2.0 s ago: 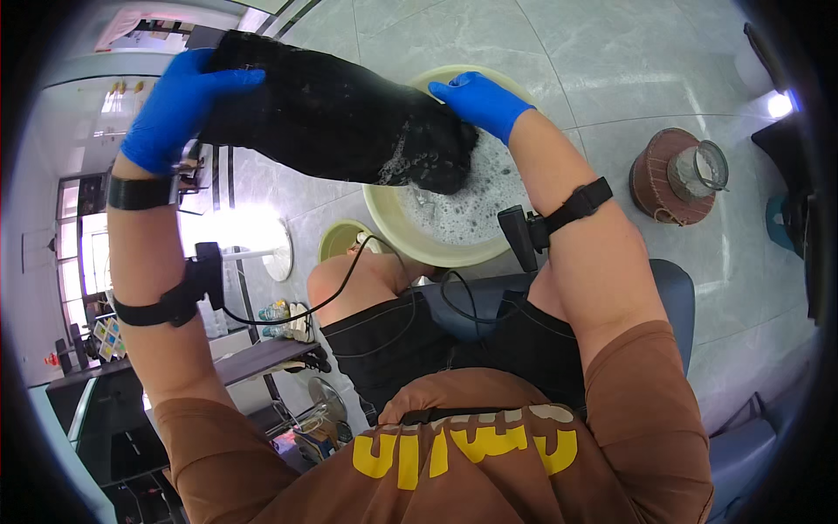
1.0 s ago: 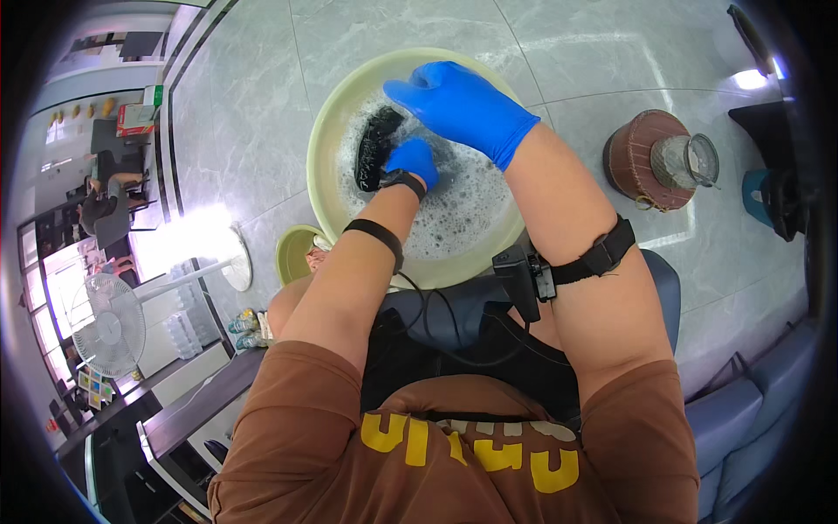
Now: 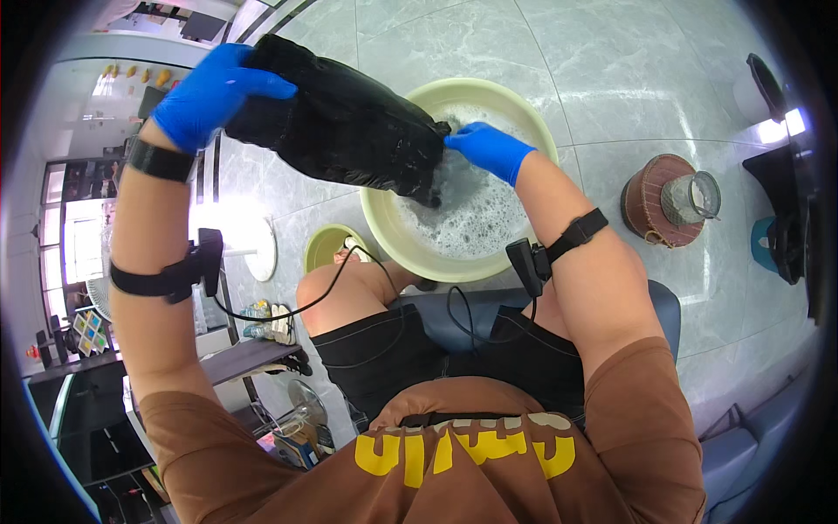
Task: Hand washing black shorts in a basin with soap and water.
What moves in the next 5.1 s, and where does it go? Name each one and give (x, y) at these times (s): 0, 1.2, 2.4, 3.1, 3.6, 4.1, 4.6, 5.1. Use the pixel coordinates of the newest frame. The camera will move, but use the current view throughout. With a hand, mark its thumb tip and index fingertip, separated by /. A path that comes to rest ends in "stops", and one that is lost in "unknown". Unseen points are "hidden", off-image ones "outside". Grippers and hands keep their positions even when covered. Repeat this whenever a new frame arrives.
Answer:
black shorts: (343, 124) (312, 135) (405, 153) (392, 148) (403, 154) (404, 161) (398, 162) (407, 178)
left hand: (284, 81)/(291, 72) (208, 86)/(219, 70) (401, 155)/(401, 149) (408, 175)/(406, 150) (408, 167)/(411, 149) (390, 162)/(405, 146) (404, 166)/(410, 145) (413, 188)/(413, 165)
right hand: (443, 140)/(448, 142) (460, 146)/(457, 141) (413, 141)/(417, 118) (431, 120)/(407, 140) (422, 115)/(413, 147) (391, 198)/(425, 138) (393, 176)/(405, 127) (423, 165)/(418, 150)

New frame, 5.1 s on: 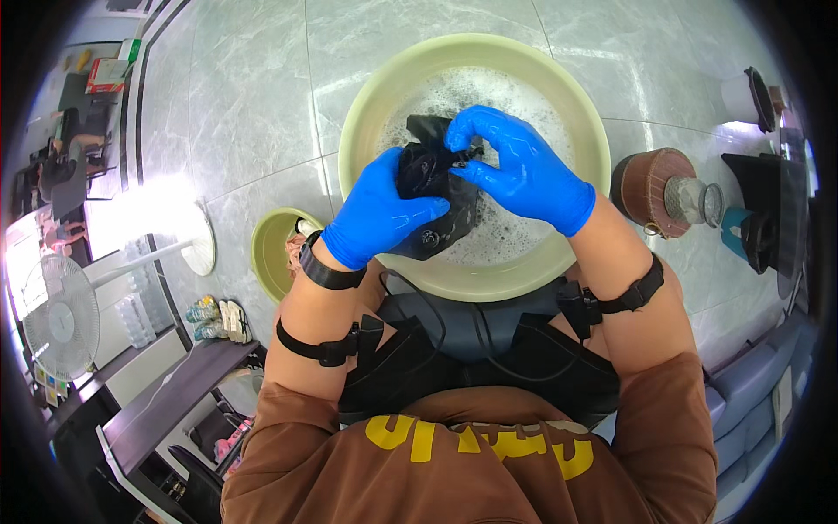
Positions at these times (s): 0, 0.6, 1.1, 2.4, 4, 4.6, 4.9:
black shorts: (432, 183) (433, 181) (391, 136) (437, 125) (445, 174) (449, 177) (448, 160)
left hand: (443, 199)/(431, 157) (431, 198)/(438, 154) (307, 153)/(347, 91) (418, 130)/(443, 114) (448, 158)/(458, 139) (463, 181)/(459, 145) (452, 152)/(456, 135)
right hand: (461, 166)/(456, 144) (446, 124)/(452, 94) (489, 108)/(437, 124) (458, 192)/(453, 138) (453, 132)/(443, 136) (452, 129)/(450, 144) (457, 123)/(448, 117)

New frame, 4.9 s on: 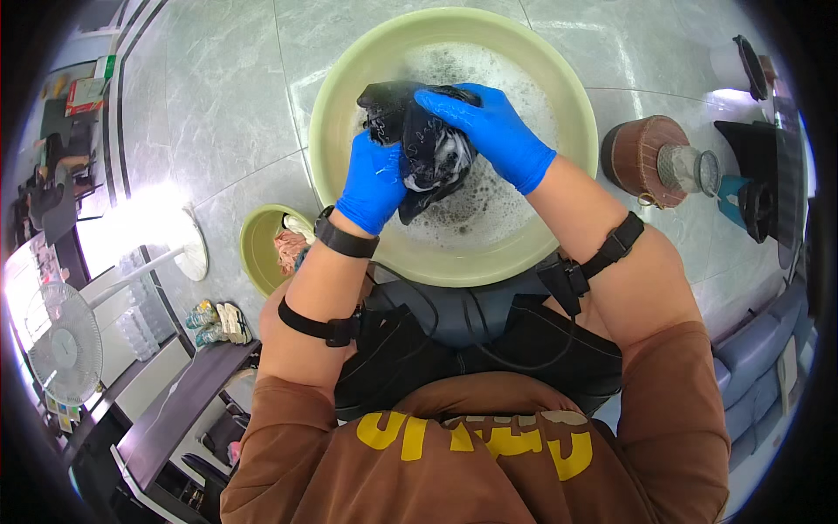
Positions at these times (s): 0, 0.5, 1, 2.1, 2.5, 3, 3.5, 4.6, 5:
black shorts: (422, 141) (403, 128) (411, 139) (413, 142) (414, 132) (418, 138) (424, 144) (406, 136) (397, 120)
left hand: (425, 133)/(428, 114) (370, 121)/(398, 109) (391, 104)/(393, 96) (395, 104)/(394, 101) (397, 88)/(394, 87) (395, 103)/(401, 106) (398, 106)/(407, 123) (361, 97)/(407, 93) (390, 121)/(391, 96)
right hand: (426, 101)/(418, 96) (394, 162)/(415, 75) (395, 130)/(410, 135) (407, 105)/(412, 121) (422, 83)/(417, 104) (431, 140)/(430, 89) (425, 156)/(422, 113) (406, 179)/(406, 97) (434, 111)/(434, 83)

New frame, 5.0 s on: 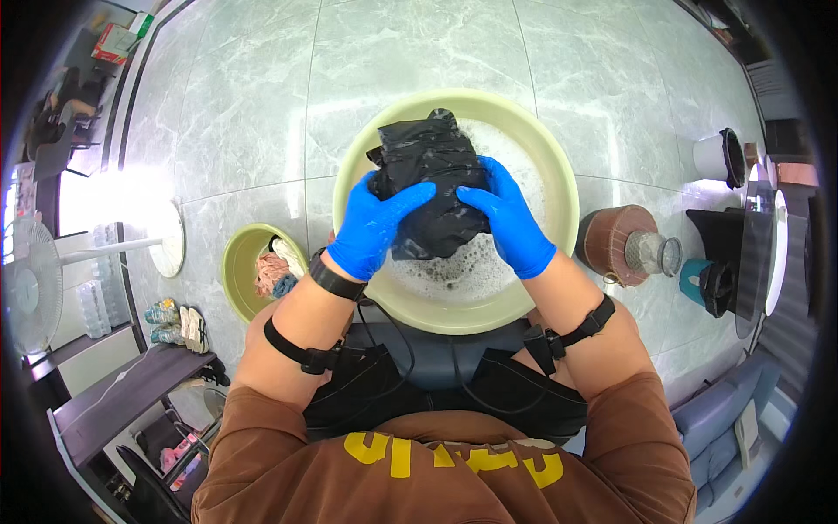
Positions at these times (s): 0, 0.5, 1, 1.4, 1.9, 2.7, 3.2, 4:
black shorts: (429, 181) (430, 191) (425, 193) (436, 189) (439, 188) (448, 185) (463, 214) (414, 209)
left hand: (429, 181)/(429, 159) (426, 193)/(435, 165) (389, 182)/(402, 160) (423, 186)/(406, 173) (467, 188)/(451, 172) (444, 158)/(425, 152) (465, 191)/(441, 167) (423, 178)/(411, 169)
right hand: (461, 181)/(462, 157) (474, 179)/(437, 172) (481, 178)/(476, 178) (468, 177)/(494, 164) (507, 176)/(533, 151) (522, 161)/(524, 155) (528, 165)/(531, 156) (495, 170)/(513, 152)

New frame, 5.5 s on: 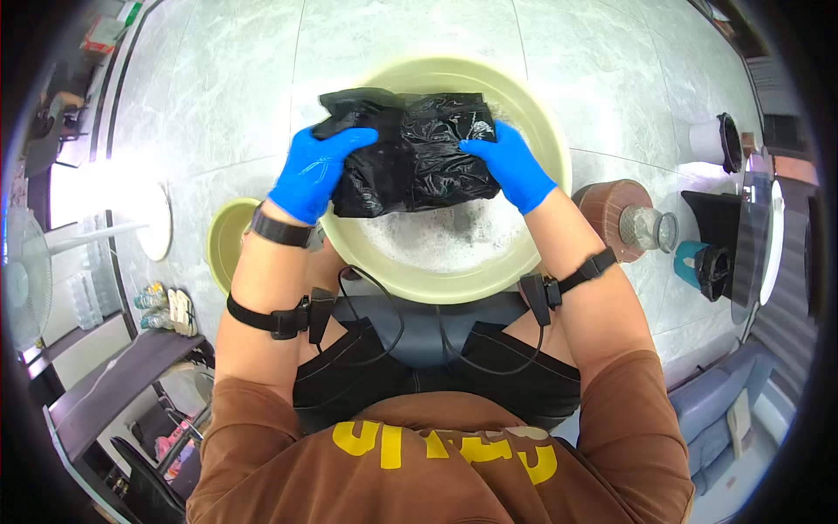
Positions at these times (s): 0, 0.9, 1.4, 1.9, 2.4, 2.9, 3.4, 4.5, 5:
black shorts: (409, 151) (410, 157) (425, 184) (416, 156) (427, 170) (433, 166) (416, 169) (422, 160) (423, 164)
left hand: (373, 134)/(376, 117) (399, 137)/(417, 129) (425, 171)/(435, 150) (403, 178)/(404, 127) (409, 155)/(430, 143) (429, 158)/(436, 133) (392, 149)/(415, 136) (394, 109)/(411, 115) (414, 118)/(408, 120)
right hand: (465, 139)/(463, 126) (432, 211)/(439, 122) (436, 198)/(442, 114) (440, 209)/(458, 91) (450, 170)/(453, 115) (465, 151)/(449, 143) (440, 157)/(443, 133) (441, 162)/(445, 114) (435, 112)/(425, 134)

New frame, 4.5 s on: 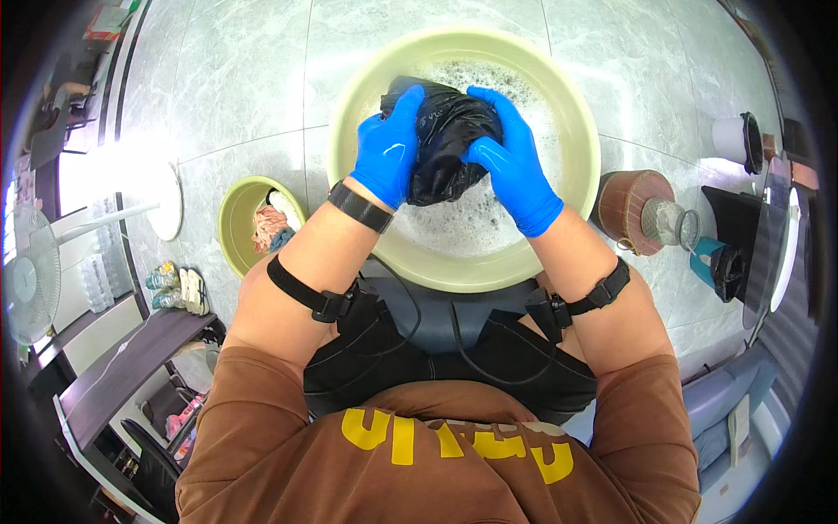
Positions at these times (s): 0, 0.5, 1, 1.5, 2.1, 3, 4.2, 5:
black shorts: (445, 141) (447, 147) (459, 155) (477, 157) (432, 140) (434, 143) (407, 108) (499, 76)
left hand: (416, 86)/(433, 93) (438, 96)/(431, 98) (457, 117)/(434, 113) (471, 85)/(460, 82) (408, 94)/(425, 89) (438, 118)/(437, 103) (364, 109)/(401, 59) (407, 79)/(455, 81)
right hand: (467, 145)/(471, 93) (462, 91)/(450, 114) (472, 115)/(453, 119) (512, 90)/(481, 79) (470, 126)/(476, 87) (424, 169)/(467, 100) (482, 129)/(517, 70) (465, 142)/(480, 83)

